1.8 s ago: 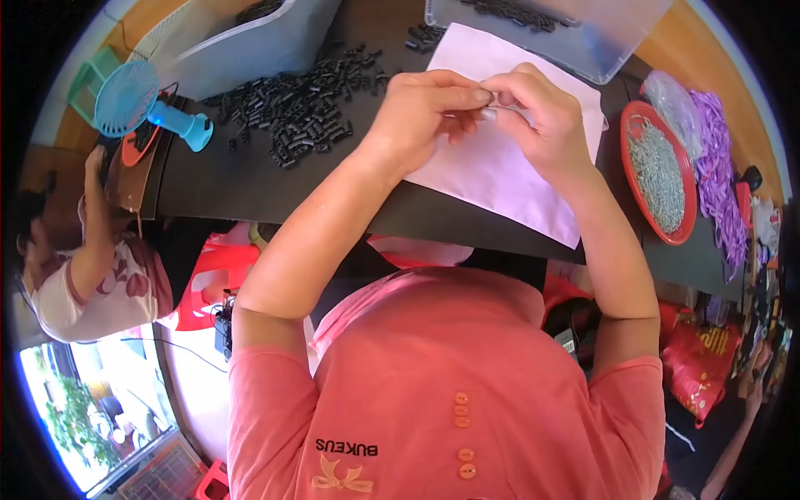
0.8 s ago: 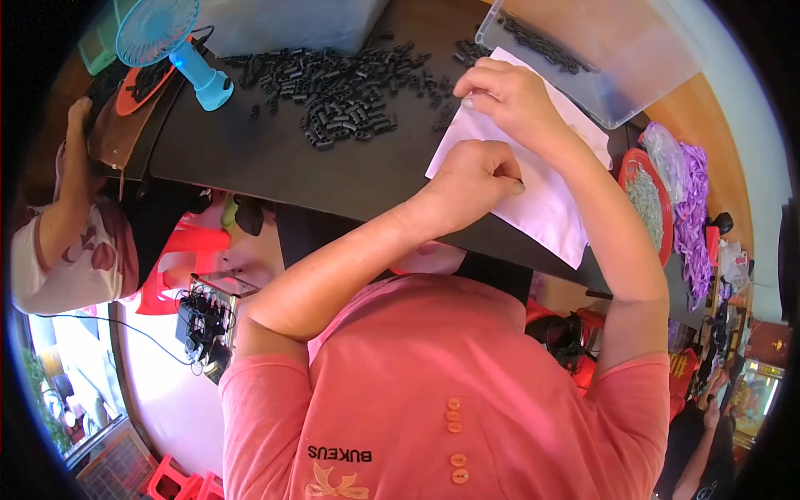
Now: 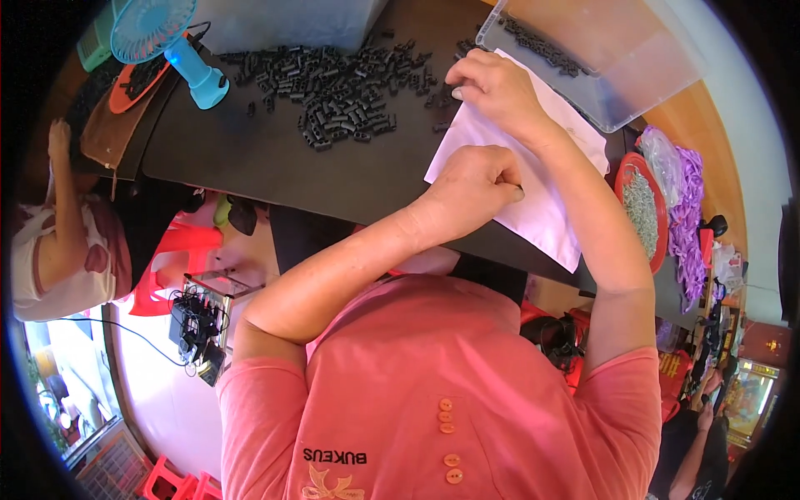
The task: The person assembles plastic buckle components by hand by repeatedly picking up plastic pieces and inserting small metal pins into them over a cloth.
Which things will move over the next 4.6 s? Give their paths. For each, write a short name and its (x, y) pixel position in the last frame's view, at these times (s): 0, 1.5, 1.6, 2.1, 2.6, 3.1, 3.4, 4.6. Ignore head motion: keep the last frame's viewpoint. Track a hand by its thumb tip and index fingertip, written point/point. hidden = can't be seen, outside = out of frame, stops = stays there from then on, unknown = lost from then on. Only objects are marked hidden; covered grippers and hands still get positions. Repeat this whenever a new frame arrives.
black plastic buckle piece: (519, 189) (499, 150) (497, 150) (495, 142) (494, 145) (499, 146) (498, 148) (493, 139)
left hand: (514, 194)/(509, 190) (499, 156)/(497, 151) (496, 158)/(493, 154) (494, 149)/(490, 145) (485, 153)/(484, 147) (492, 152)/(492, 146) (493, 151)/(492, 144) (489, 147)/(486, 143)
right hand: (467, 89)/(454, 78) (520, 148)/(511, 137) (514, 150)/(504, 137) (511, 145)/(505, 142) (518, 148)/(512, 142) (517, 147)/(516, 140) (512, 155)/(518, 150) (509, 149)/(504, 142)

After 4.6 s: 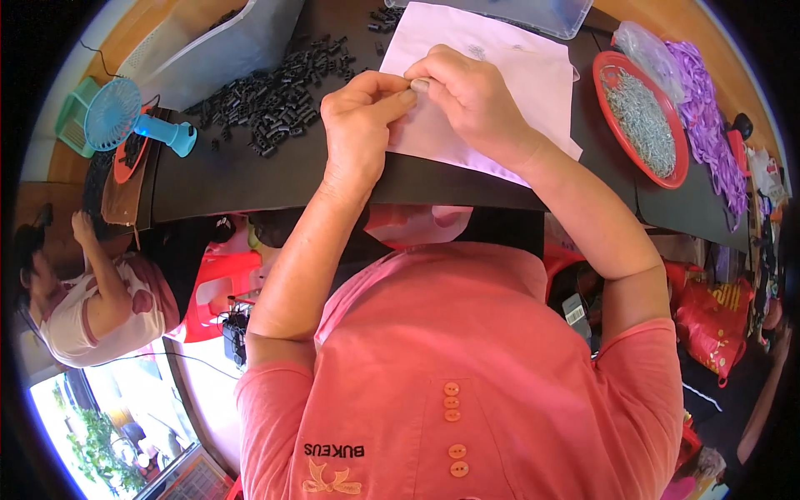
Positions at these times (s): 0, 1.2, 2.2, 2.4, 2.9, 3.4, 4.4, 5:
small metal spring pin: hidden hidden (448, 48) (454, 46) (434, 82) (424, 110) (440, 85) hidden
left hand: (412, 94)/(410, 93) (414, 80)/(418, 91) (435, 46)/(433, 54) (440, 40)/(446, 53) (374, 125)/(371, 110) (359, 97)/(356, 88) (426, 83)/(428, 83) (439, 115)/(442, 111)
right hand: (429, 88)/(419, 83) (415, 99)/(421, 76) (468, 45)/(462, 35) (458, 54)/(452, 42) (436, 88)/(438, 76) (438, 110)/(437, 100) (454, 83)/(444, 79) (419, 67)/(411, 59)

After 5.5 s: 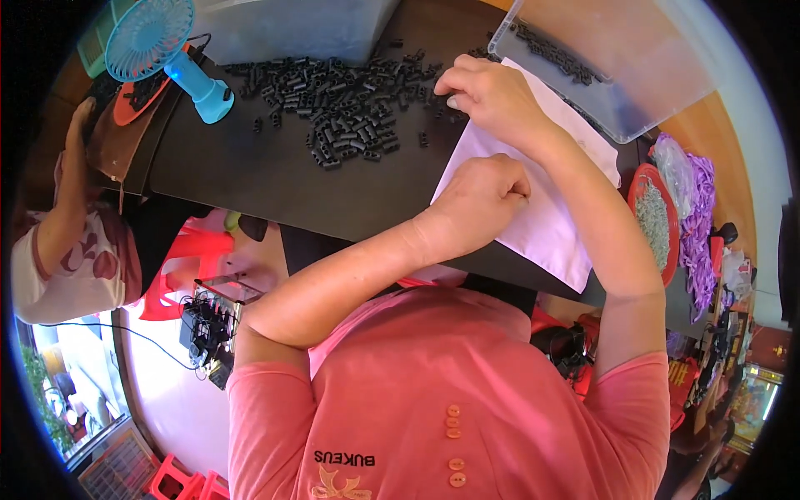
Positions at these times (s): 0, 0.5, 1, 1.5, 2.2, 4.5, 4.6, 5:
black plastic buckle piece: hidden hidden (513, 140) (519, 137) (530, 131) hidden hidden hidden
left hand: (518, 199)/(518, 197) (519, 200)/(521, 194) (508, 169)/(511, 164) (505, 164)/(506, 160) (506, 157)/(506, 154) (500, 152)/(500, 152) (500, 152)/(500, 152) (501, 141)/(505, 151)
right hand: (461, 97)/(449, 92) (456, 104)/(444, 97) (518, 140)/(513, 130) (516, 131)/(515, 127) (540, 131)/(525, 126) (509, 168)/(513, 145) (508, 166)/(515, 145) (513, 165)/(526, 157)

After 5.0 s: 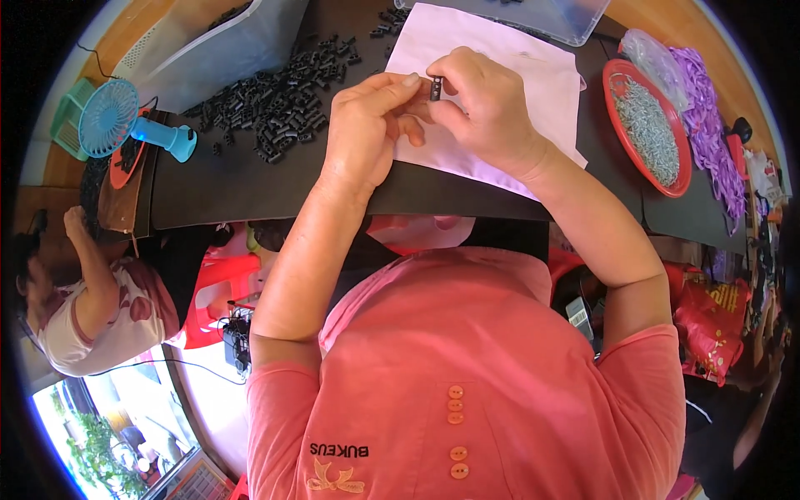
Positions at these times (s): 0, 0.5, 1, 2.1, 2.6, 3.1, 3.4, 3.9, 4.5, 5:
left hand: (412, 78)/(426, 86) (428, 91)/(433, 96) outside (472, 69)/(460, 67) (458, 81)/(448, 79) (465, 83)/(456, 72) (465, 82)/(457, 77) (462, 85)/(458, 85) (464, 82)/(459, 84) (468, 84)/(460, 75)
right hand: (438, 97)/(442, 82) (432, 101)/(440, 91) (520, 36)/(518, 31) (486, 60)/(489, 77) (492, 65)/(489, 72) (490, 74)/(483, 76) (484, 79)/(478, 84) stops

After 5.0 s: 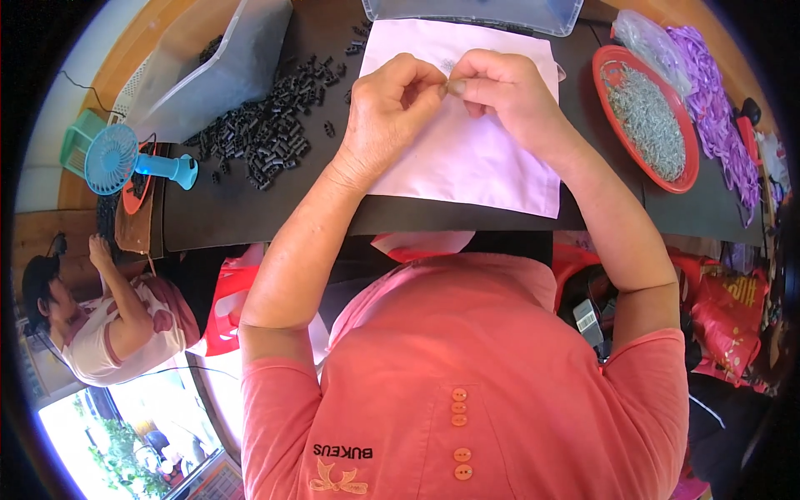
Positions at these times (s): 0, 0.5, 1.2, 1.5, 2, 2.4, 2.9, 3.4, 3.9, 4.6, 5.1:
black plastic buckle piece: hidden hidden hidden hidden hidden hidden hidden (388, 105) (442, 100) (442, 115) (458, 131)
small metal spring pin: (446, 86) (446, 86) (444, 84) (453, 72) (460, 76) (456, 78) (445, 93) (443, 93) (448, 96) hidden hidden
left hand: (441, 94)/(433, 85) (437, 92)/(435, 92) (435, 86)/(437, 99) (408, 73)/(407, 79) (452, 80)/(458, 94) (446, 75)/(450, 93) (318, 127)/(326, 114) (382, 115)/(384, 106) (441, 109)/(441, 102) (442, 124)/(443, 118) (460, 137)/(458, 132)
right hand: (457, 87)/(457, 95) (456, 85)/(456, 95) (457, 85)/(456, 93) (463, 77)/(463, 74) (475, 81)/(468, 72) (464, 83)/(457, 72) (462, 93)/(453, 86) (460, 95)/(450, 89) (464, 94)/(454, 88) (457, 95)/(443, 86) (340, 69)/(322, 69)

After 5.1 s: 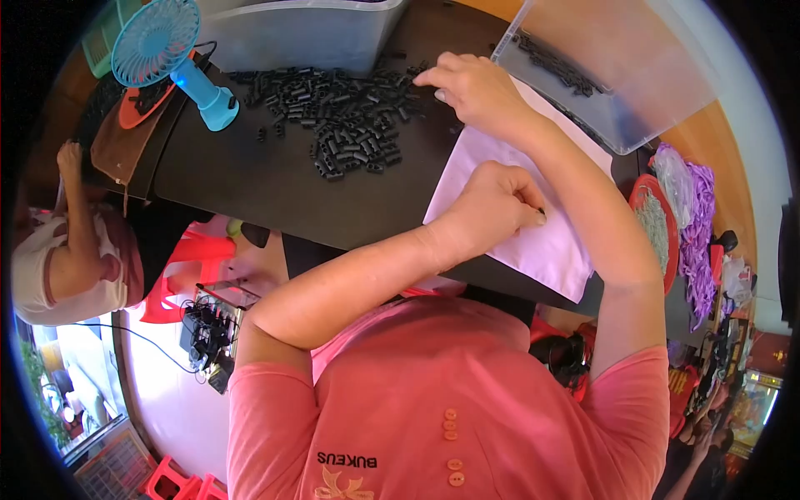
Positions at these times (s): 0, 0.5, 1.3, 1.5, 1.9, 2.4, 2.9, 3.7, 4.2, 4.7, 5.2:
black plastic buckle piece: (541, 212) (542, 218) (546, 220) (545, 220) (547, 221) (546, 222) (547, 224) (547, 223) (534, 178) (530, 166) (533, 173)
black plastic buckle piece: hidden hidden hidden hidden hidden hidden hidden hidden (532, 122) (539, 160) (538, 169)
left hand: (542, 220)/(540, 213) (542, 225)/(540, 220) (542, 228)/(540, 221) (543, 227)/(540, 220) (545, 228)/(544, 221) (544, 229)/(543, 222) (546, 233)/(543, 226) (544, 232)/(544, 225) (532, 186)/(534, 181) (526, 169)/(530, 168) (526, 178)/(525, 171)
right hand: (442, 92)/(426, 81) (442, 117)/(422, 98) (439, 34)/(437, 23) (431, 58)/(419, 47) (399, 87)/(389, 67) (395, 119)/(373, 91) (453, 112)/(441, 91) (394, 86)/(391, 78) (542, 125)/(529, 111) (550, 162)/(543, 152) (550, 169)/(551, 163)

